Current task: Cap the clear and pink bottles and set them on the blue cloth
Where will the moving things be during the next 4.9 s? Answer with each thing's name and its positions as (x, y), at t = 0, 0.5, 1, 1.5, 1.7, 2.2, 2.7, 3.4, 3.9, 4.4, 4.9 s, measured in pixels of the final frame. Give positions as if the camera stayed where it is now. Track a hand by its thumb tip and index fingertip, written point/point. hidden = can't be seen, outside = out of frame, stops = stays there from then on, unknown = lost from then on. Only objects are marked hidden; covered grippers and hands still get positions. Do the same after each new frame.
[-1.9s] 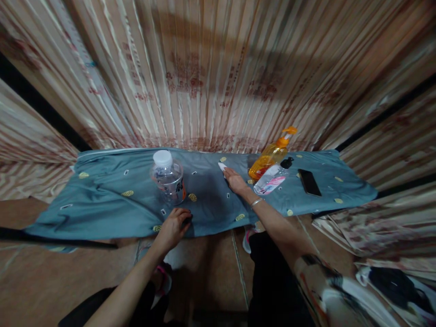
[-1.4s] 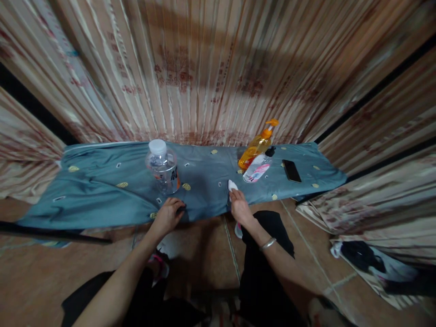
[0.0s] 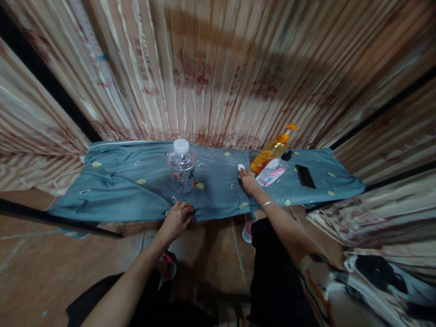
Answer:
white tissue: (241, 169) (252, 185) (225, 163) (203, 185) (224, 191) (244, 170) (208, 161) (207, 170) (244, 172) (209, 196) (232, 172)
right hand: (242, 180)/(237, 172) (253, 199)/(246, 188) (220, 174)/(217, 165) (207, 200)/(196, 191) (235, 206)/(222, 199) (241, 181)/(238, 173) (207, 175)/(201, 167) (215, 180)/(205, 175) (248, 184)/(242, 177) (214, 213)/(206, 203) (237, 185)/(230, 178)

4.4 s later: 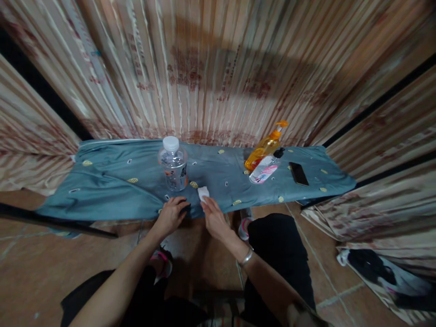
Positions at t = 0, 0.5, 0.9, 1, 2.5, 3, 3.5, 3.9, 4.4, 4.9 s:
white tissue: (203, 193) (226, 170) (248, 181) (246, 183) (236, 175) (214, 193) (212, 169) (240, 174) (216, 197) (196, 176)
right hand: (209, 211)/(201, 201) (232, 182)/(225, 176) (251, 196)/(244, 187) (249, 198)/(243, 188) (244, 183)/(238, 179) (222, 211)/(210, 196) (219, 180)/(211, 172) (244, 186)/(238, 178) (222, 213)/(213, 203) (203, 187)/(193, 180)

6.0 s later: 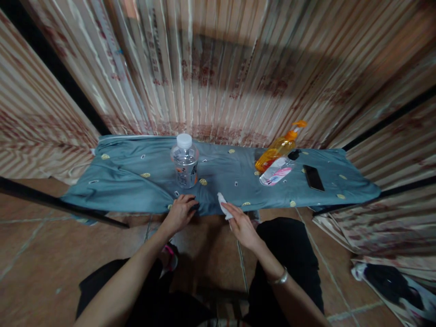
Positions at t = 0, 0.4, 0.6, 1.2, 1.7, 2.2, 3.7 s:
white tissue: (224, 205) (211, 182) (215, 185) stops
smartphone: (313, 178) (313, 178) (313, 178) (314, 176) (314, 175) (334, 227) (228, 175)
left hand: (191, 210)/(199, 204) (194, 207)/(200, 203) (202, 207)/(207, 204) unknown
right hand: (232, 218)/(219, 202) (222, 199)/(213, 187) (270, 214)/(261, 208) (307, 183)/(320, 180) (305, 183)/(320, 184) (337, 230)/(321, 229) (236, 186)/(236, 174)

